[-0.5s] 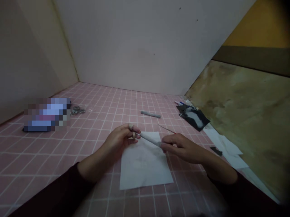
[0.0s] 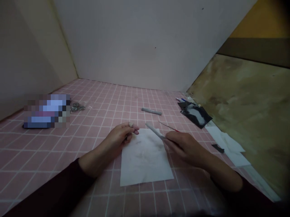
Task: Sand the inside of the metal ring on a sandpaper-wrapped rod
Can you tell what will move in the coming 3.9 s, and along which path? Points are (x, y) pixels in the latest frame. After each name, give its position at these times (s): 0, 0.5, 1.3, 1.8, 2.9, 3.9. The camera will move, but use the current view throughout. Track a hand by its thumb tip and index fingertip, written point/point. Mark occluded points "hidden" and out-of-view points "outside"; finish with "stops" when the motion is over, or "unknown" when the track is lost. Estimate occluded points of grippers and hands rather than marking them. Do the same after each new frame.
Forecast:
dark silver metal ring: hidden hidden hidden hidden (134, 141) (158, 135)
pale sandpaper-wrapped rod: (156, 132) (153, 142) (150, 140) (152, 114) (150, 113) (150, 113)
left hand: (134, 130)/(138, 129) (137, 129)/(137, 129) (138, 128)/(138, 131) (138, 127)/(138, 130) (136, 121)/(144, 127) (134, 120)/(148, 124)
right hand: (163, 144)/(170, 150) (163, 142)/(169, 153) (159, 149)/(163, 153) (160, 119)/(162, 122) (149, 145)/(145, 133) (157, 140)/(159, 135)

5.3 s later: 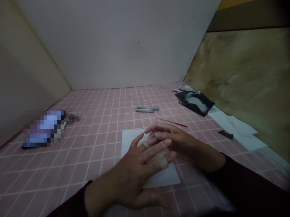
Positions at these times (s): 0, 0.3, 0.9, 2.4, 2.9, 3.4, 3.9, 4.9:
dark silver metal ring: (145, 145) (150, 151) (149, 150) (149, 151) (150, 147) (149, 150) (154, 148) (136, 132)
left hand: (170, 206)/(178, 156) (173, 206)/(172, 173) (173, 209)/(167, 176) (173, 209)/(160, 181) (170, 211)/(165, 181) (172, 216)/(174, 186) outside/(176, 189) (137, 136)/(137, 133)
right hand: (156, 136)/(147, 135) (155, 156)/(150, 151) (154, 156)/(151, 150) (151, 154)/(155, 157) (153, 153)/(149, 147) (153, 156)/(147, 150) (156, 154)/(152, 152) (154, 134)/(152, 139)

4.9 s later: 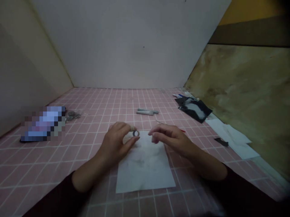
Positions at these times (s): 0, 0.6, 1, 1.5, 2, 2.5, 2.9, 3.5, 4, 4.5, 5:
dark silver metal ring: (136, 133) (123, 127) stops
pale polished ring: (133, 98) (130, 99) (129, 99) (138, 136) (140, 143) (141, 144) (142, 143) (143, 145) (149, 132) (153, 124) (148, 113)
left hand: (137, 138)/(136, 135) (124, 128)/(124, 126) (135, 136)/(132, 132) (154, 170)/(147, 160) (157, 186)/(150, 172) (158, 187)/(150, 173) (157, 184)/(149, 173) (156, 186)/(150, 175) (154, 174)/(150, 164) (143, 146)/(142, 143) (141, 144)/(139, 142)
right hand: (154, 137)/(152, 141) (133, 98)/(133, 96) (126, 99)/(126, 98) (143, 138)/(138, 133) (143, 150)/(139, 143) (143, 150)/(140, 146) (144, 152)/(139, 145) (144, 150)/(145, 151) (150, 135)/(146, 134) (156, 121)/(147, 124) (148, 114)/(145, 113)

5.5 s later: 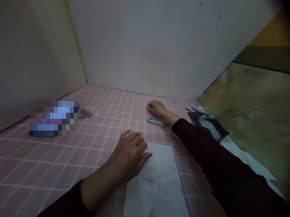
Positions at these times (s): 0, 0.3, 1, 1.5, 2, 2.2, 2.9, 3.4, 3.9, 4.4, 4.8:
dark silver metal ring: (135, 136) (135, 136) (148, 127) (167, 155) (157, 163) (156, 162) (170, 151) (175, 150) (175, 156) (176, 153) (176, 145)
smudged white paper sheet: (153, 179) (153, 179) (153, 179) (153, 179) (153, 179) (153, 179) (153, 179) (153, 179) (154, 176) (157, 169) (156, 170)
left hand: (149, 153)/(146, 151) (161, 176)/(153, 167) (167, 197)/(158, 177) (171, 210)/(162, 190) (168, 216)/(160, 198) outside/(161, 197) (173, 209)/(166, 190) (150, 158)/(150, 157) (144, 147)/(142, 148) (145, 142)/(144, 142) (146, 145)/(145, 147)
right hand: (147, 108)/(147, 105) (141, 112)/(141, 111) (149, 130)/(148, 131) (170, 157)/(166, 152) (161, 170)/(158, 163) (162, 169)/(157, 163) (174, 157)/(168, 150) (177, 154)/(174, 152) (180, 160)/(171, 153) (180, 156)/(172, 151) (179, 147)/(176, 143)

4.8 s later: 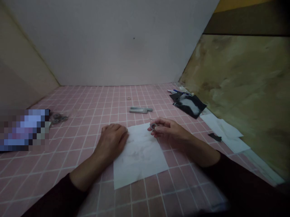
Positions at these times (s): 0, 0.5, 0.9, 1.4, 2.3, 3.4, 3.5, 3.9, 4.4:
curled gray sandpaper sheet: (141, 108) (141, 108) (141, 108) (141, 108) (141, 108) (142, 107) (143, 101) (131, 124) (128, 137)
left hand: (127, 134)/(127, 136) (121, 132)/(122, 131) (121, 129)/(121, 132) (115, 132)/(119, 132) (122, 132)/(121, 129) (121, 132)/(123, 128) (121, 131)/(123, 127) (120, 127)/(120, 120) (121, 131)/(122, 127)
right hand: (155, 129)/(153, 125) (155, 126)/(152, 125) (161, 121)/(161, 126) (157, 127)/(157, 130) (157, 128)/(160, 131) (149, 107)/(150, 106) (148, 107)/(151, 108) (146, 131)/(145, 138) (145, 142)/(146, 149)

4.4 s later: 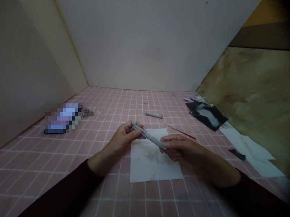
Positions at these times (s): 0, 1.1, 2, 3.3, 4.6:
curled gray sandpaper sheet: (149, 137) (152, 142) (162, 143) (162, 144) (157, 134)
left hand: (143, 130)/(143, 127) (150, 137)/(147, 132) (150, 142)/(152, 137) (158, 148)/(159, 144) (142, 133)/(138, 131)
right hand: (164, 145)/(164, 151) (161, 148)/(163, 153) (167, 139)/(171, 144) (161, 148)/(166, 147) (167, 136)/(161, 129)

